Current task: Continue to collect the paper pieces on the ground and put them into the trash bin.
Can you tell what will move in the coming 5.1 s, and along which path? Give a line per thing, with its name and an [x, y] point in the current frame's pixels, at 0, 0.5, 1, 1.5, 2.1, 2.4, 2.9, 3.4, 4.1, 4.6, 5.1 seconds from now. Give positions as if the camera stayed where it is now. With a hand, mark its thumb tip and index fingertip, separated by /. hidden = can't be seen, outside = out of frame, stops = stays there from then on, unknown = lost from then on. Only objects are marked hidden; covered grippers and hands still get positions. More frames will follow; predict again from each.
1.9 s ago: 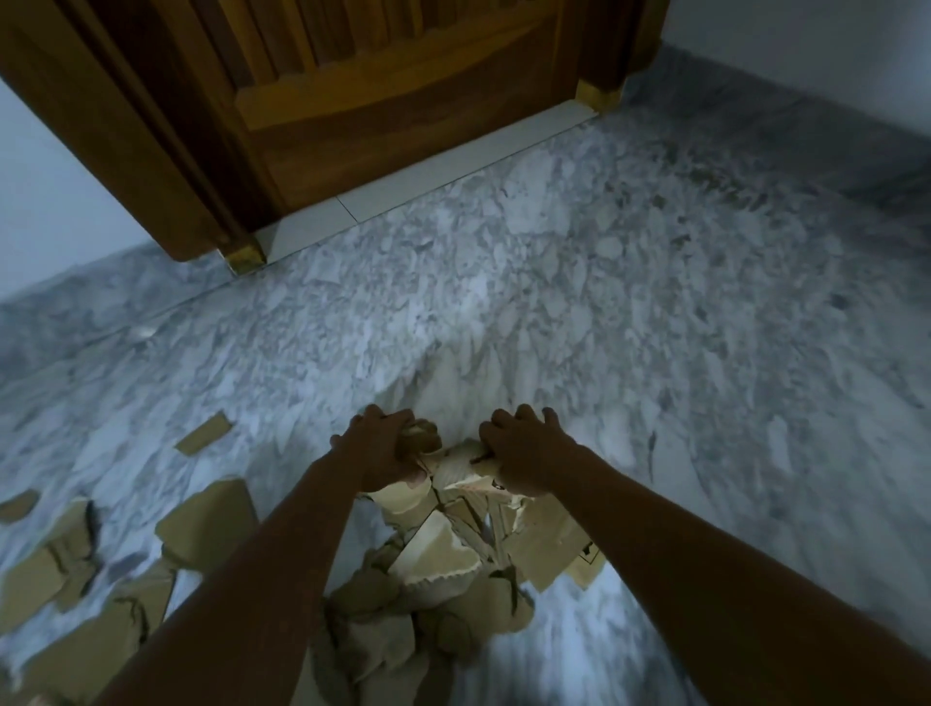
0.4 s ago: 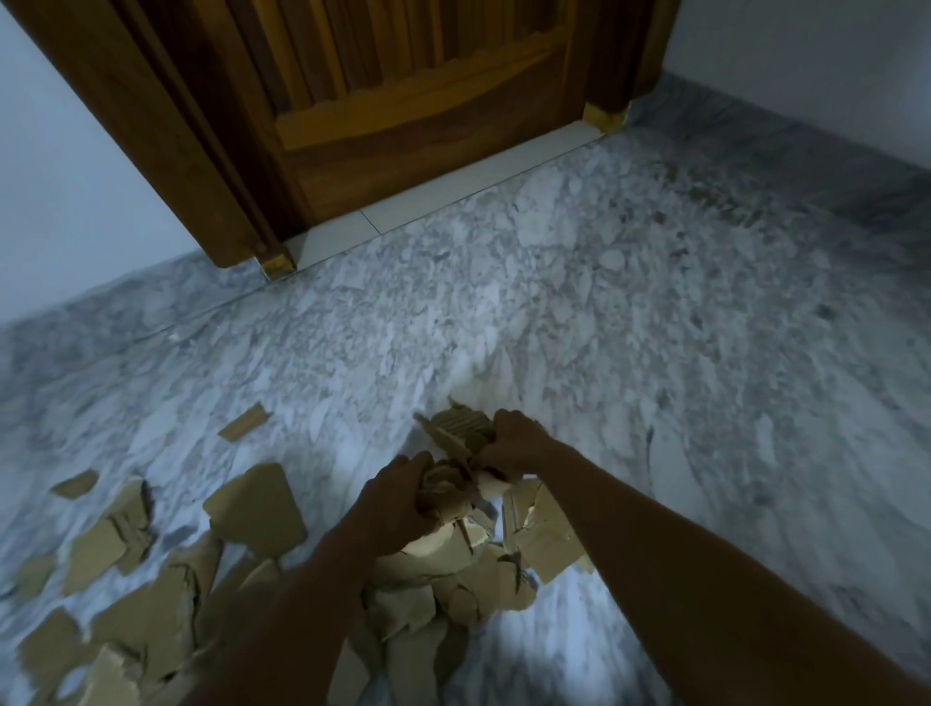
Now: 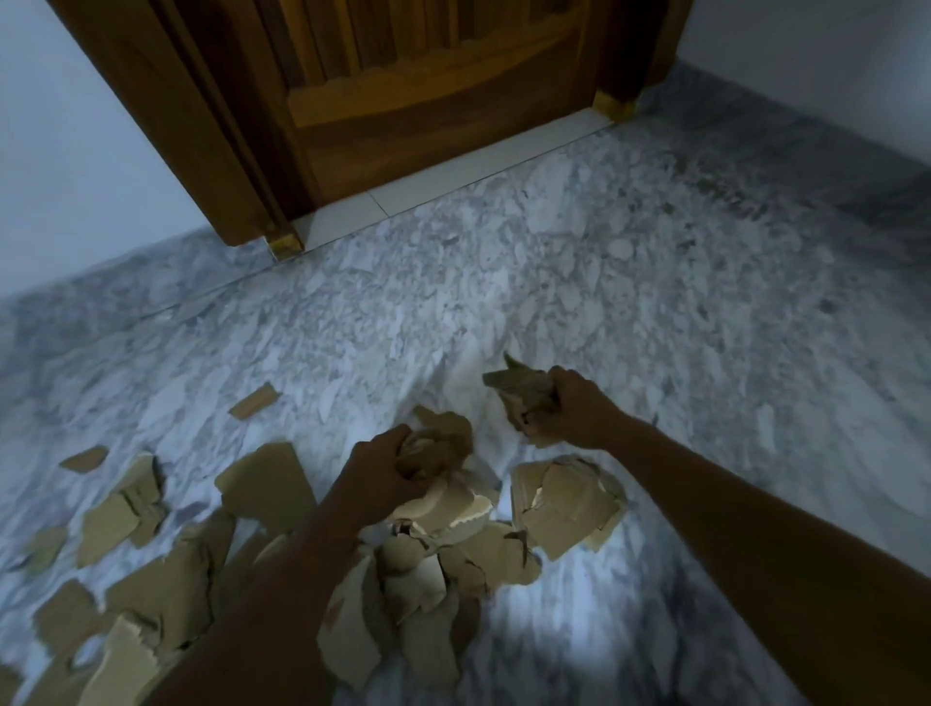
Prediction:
bunch of torn cardboard pieces: [435, 443] [453, 430] [467, 438] [488, 423] [598, 520] [603, 526] [513, 453] [547, 503] [552, 449] [610, 412] outside
bunch of torn cardboard pieces: [524, 393] [517, 419] [534, 406] [546, 498] [680, 457] [695, 491] [604, 508] [623, 491] [655, 454] [674, 426] outside
left hand: [432, 485]/[414, 463] [447, 460]/[438, 431] [456, 463]/[453, 425] [487, 453]/[473, 423] [583, 553]/[576, 508] [588, 547]/[582, 494] [521, 480]/[500, 431] [536, 537]/[539, 491] [566, 472]/[539, 433] [647, 404]/[601, 369] outside
right hand: [523, 427]/[544, 401] [536, 444]/[542, 400] [549, 427]/[558, 405] [587, 513]/[553, 461] [693, 473]/[697, 459] [700, 515]/[710, 482] [618, 542]/[626, 477] [640, 517]/[638, 460] [642, 473]/[666, 463] [665, 416]/[686, 411] outside

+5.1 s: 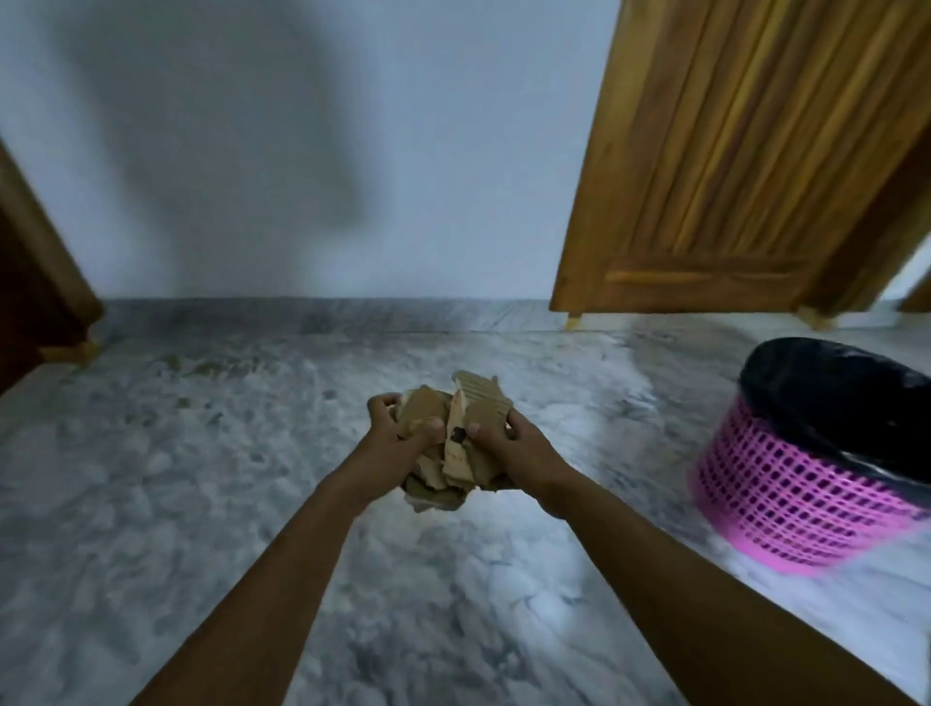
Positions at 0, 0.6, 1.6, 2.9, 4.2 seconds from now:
bunch of torn cardboard pieces: [429, 444] [862, 363] hidden hidden hidden
bunch of torn cardboard pieces: [480, 429] [916, 383] hidden hidden hidden
left hand: [439, 416]/[402, 394] [899, 347]/[829, 342] [369, 497]/[356, 513] outside outside
right hand: [470, 424]/[475, 411] [928, 367]/[923, 376] [423, 507]/[416, 516] outside outside

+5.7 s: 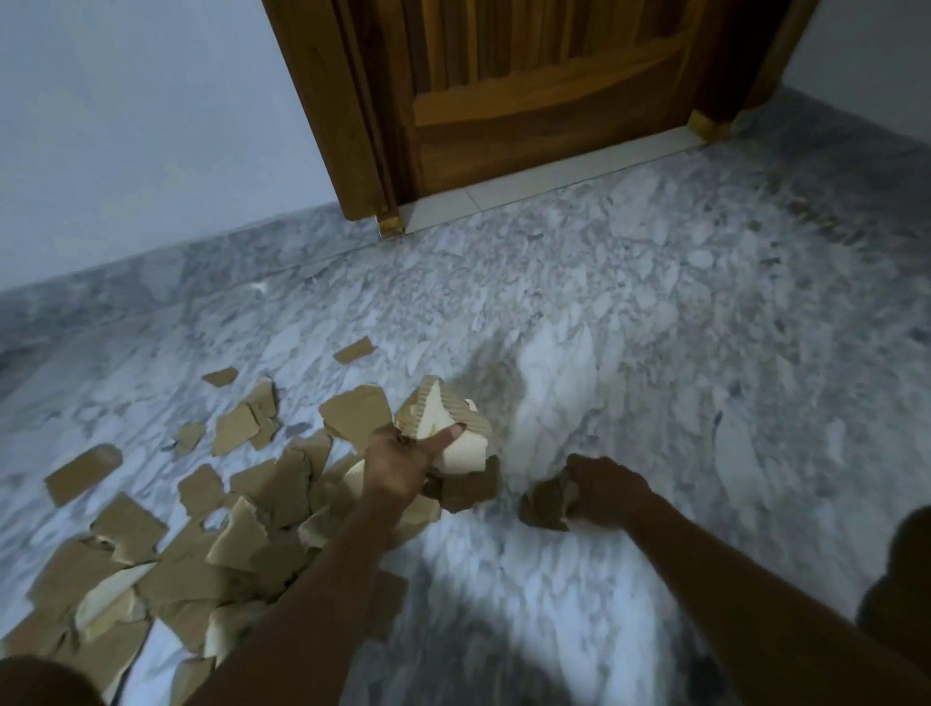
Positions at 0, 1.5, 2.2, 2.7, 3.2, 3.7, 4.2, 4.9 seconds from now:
handful of corrugated cardboard scraps: [444, 426] [278, 585] [312, 607] [368, 494] [378, 479] [278, 434] [303, 401] [372, 364]
wad of brown cardboard scraps: [548, 502] [399, 488] [385, 492] [461, 463] [460, 441] [365, 414] [388, 408] [431, 380]
left hand: [457, 433]/[439, 423] [285, 595]/[291, 560] [312, 622]/[318, 549] [363, 517]/[357, 482] [377, 486]/[370, 453] [274, 457]/[270, 432] [312, 407]/[289, 406] [380, 367]/[354, 361]
right hand: [564, 506]/[569, 470] [402, 594]/[386, 526] [384, 520]/[410, 462] [459, 484]/[471, 450] [451, 468]/[468, 431] [339, 419]/[388, 382] [386, 415]/[405, 377] [448, 387]/[446, 357]

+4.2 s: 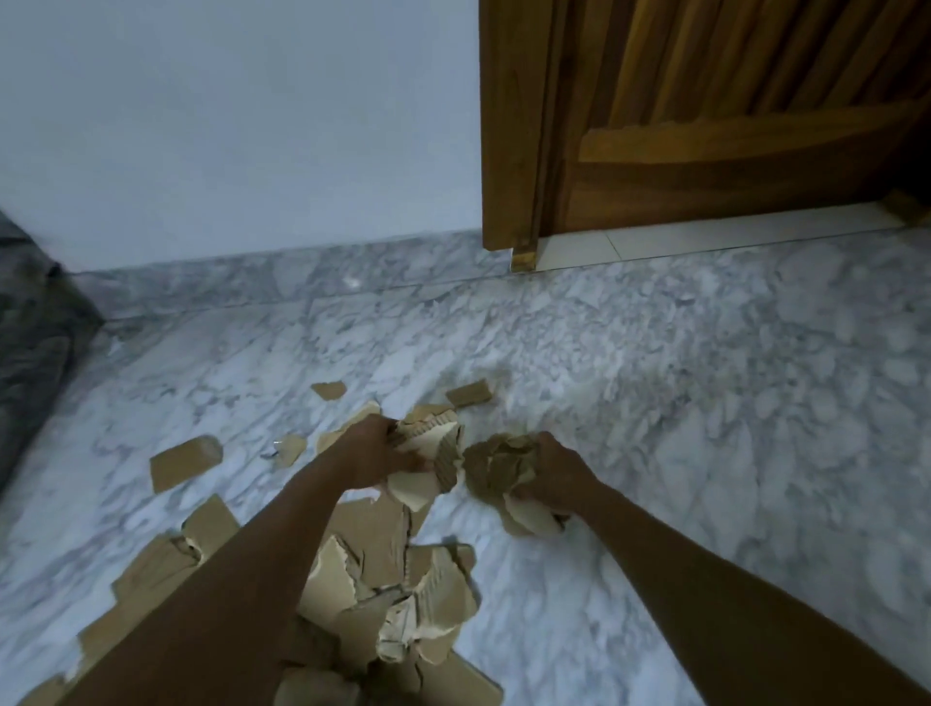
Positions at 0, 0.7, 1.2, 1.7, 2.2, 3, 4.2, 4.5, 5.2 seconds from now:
handful of corrugated cardboard scraps: [426, 454] [487, 413] [428, 451] [336, 595] [403, 614] [334, 591] [310, 531] [329, 575] [359, 601]
wad of brown cardboard scraps: [509, 477] [556, 452] [518, 500] [409, 604] [493, 581] [418, 565] [388, 601] [434, 532] [469, 527]
left hand: [435, 465]/[409, 455] [499, 420]/[466, 404] [432, 461]/[412, 420] [341, 623]/[326, 590] [381, 648]/[384, 555] [317, 631]/[308, 587] [311, 559]/[284, 495] [309, 619]/[305, 567] [337, 646]/[345, 561]
right hand: [508, 489]/[530, 444] [576, 465]/[579, 430] [522, 532]/[520, 491] [437, 638]/[436, 562] [503, 600]/[511, 553] [431, 597]/[434, 527] [392, 640]/[394, 565] [425, 577]/[441, 510] [472, 565]/[483, 517]

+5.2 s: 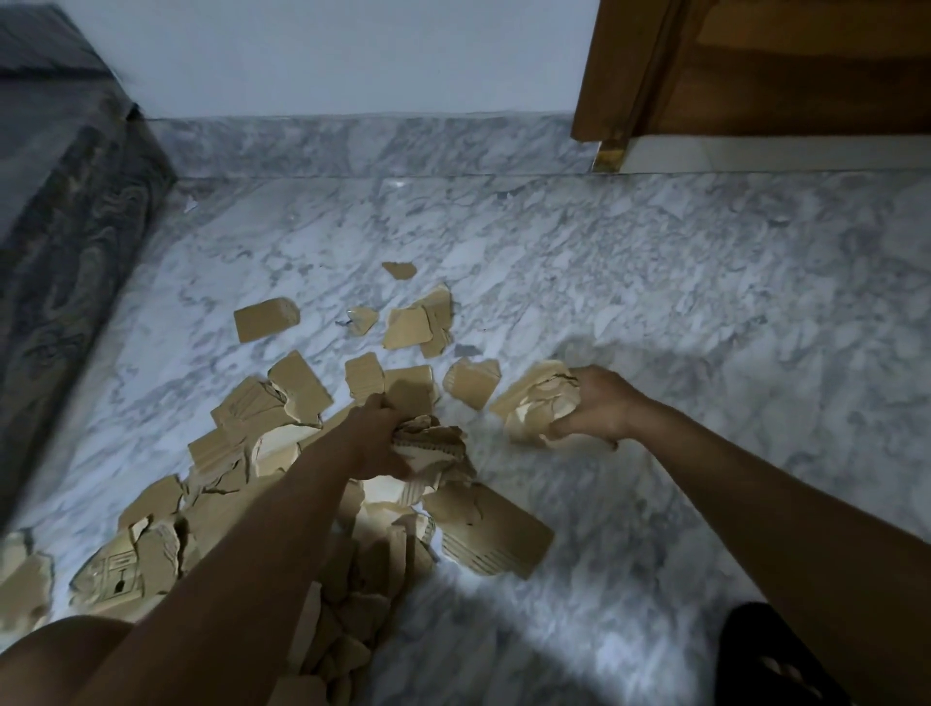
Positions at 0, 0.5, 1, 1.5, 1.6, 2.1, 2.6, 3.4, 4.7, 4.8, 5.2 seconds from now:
handful of corrugated cardboard scraps: [431, 453] [414, 408] [428, 365] [444, 341] [446, 342] [449, 345] [448, 347] [432, 415] [417, 403] [414, 397] [412, 366]
wad of brown cardboard scraps: [540, 403] [522, 433] [538, 394] [537, 390] [538, 390] [537, 388] [541, 390] [533, 488] [549, 396] [499, 420] [464, 471]
left hand: [413, 484]/[417, 420] [405, 438]/[389, 380] [413, 386]/[403, 363] [455, 349]/[423, 314] [457, 355]/[426, 322] [446, 365]/[427, 331] [446, 371]/[424, 324] [416, 448]/[408, 407] [410, 426]/[384, 407] [413, 417]/[384, 401] [422, 388]/[391, 384]
right hand: [542, 433]/[551, 398] [535, 460]/[546, 406] [556, 391]/[563, 375] [548, 384]/[554, 369] [551, 385]/[556, 372] [559, 381]/[564, 370] [545, 411]/[555, 382] [530, 522]/[545, 483] [545, 428]/[570, 374] [511, 459]/[515, 396] [487, 491]/[487, 436]

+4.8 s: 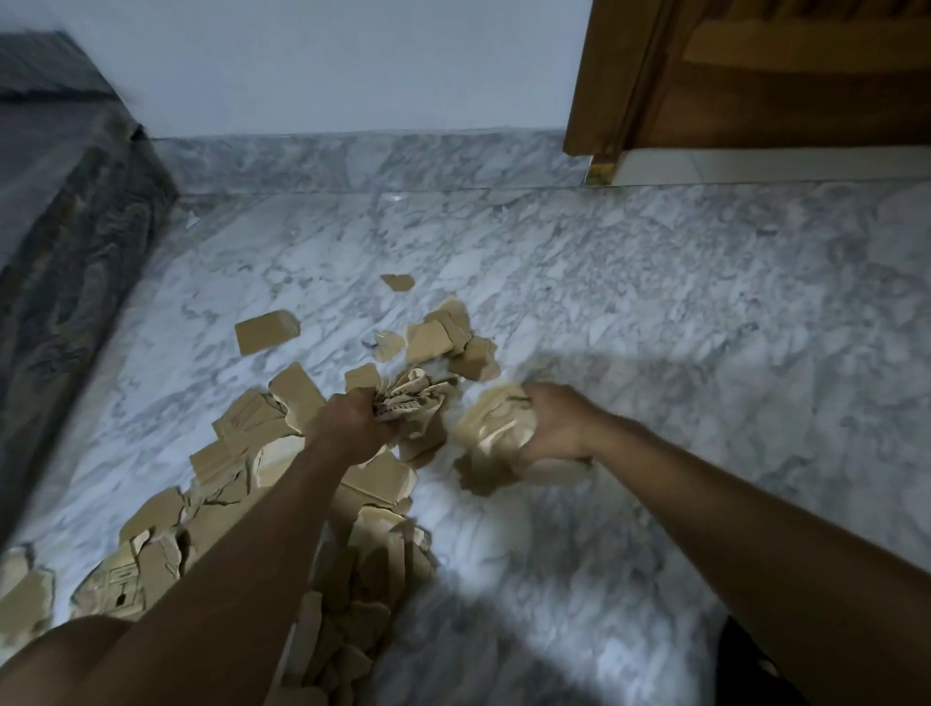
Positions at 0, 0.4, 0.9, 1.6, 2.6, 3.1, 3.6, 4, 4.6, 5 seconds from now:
handful of corrugated cardboard scraps: [413, 406] [411, 375] [457, 347] [608, 357] hidden hidden hidden hidden hidden hidden
wad of brown cardboard scraps: [498, 428] [464, 479] [560, 400] [696, 369] hidden hidden hidden hidden hidden hidden
left hand: [413, 426]/[383, 411] [421, 397]/[390, 393] [457, 363]/[436, 342] [666, 338]/[666, 307] unknown
right hand: [509, 466]/[513, 404] [486, 499]/[486, 444] [577, 402]/[580, 367] [691, 357]/[696, 328] unknown

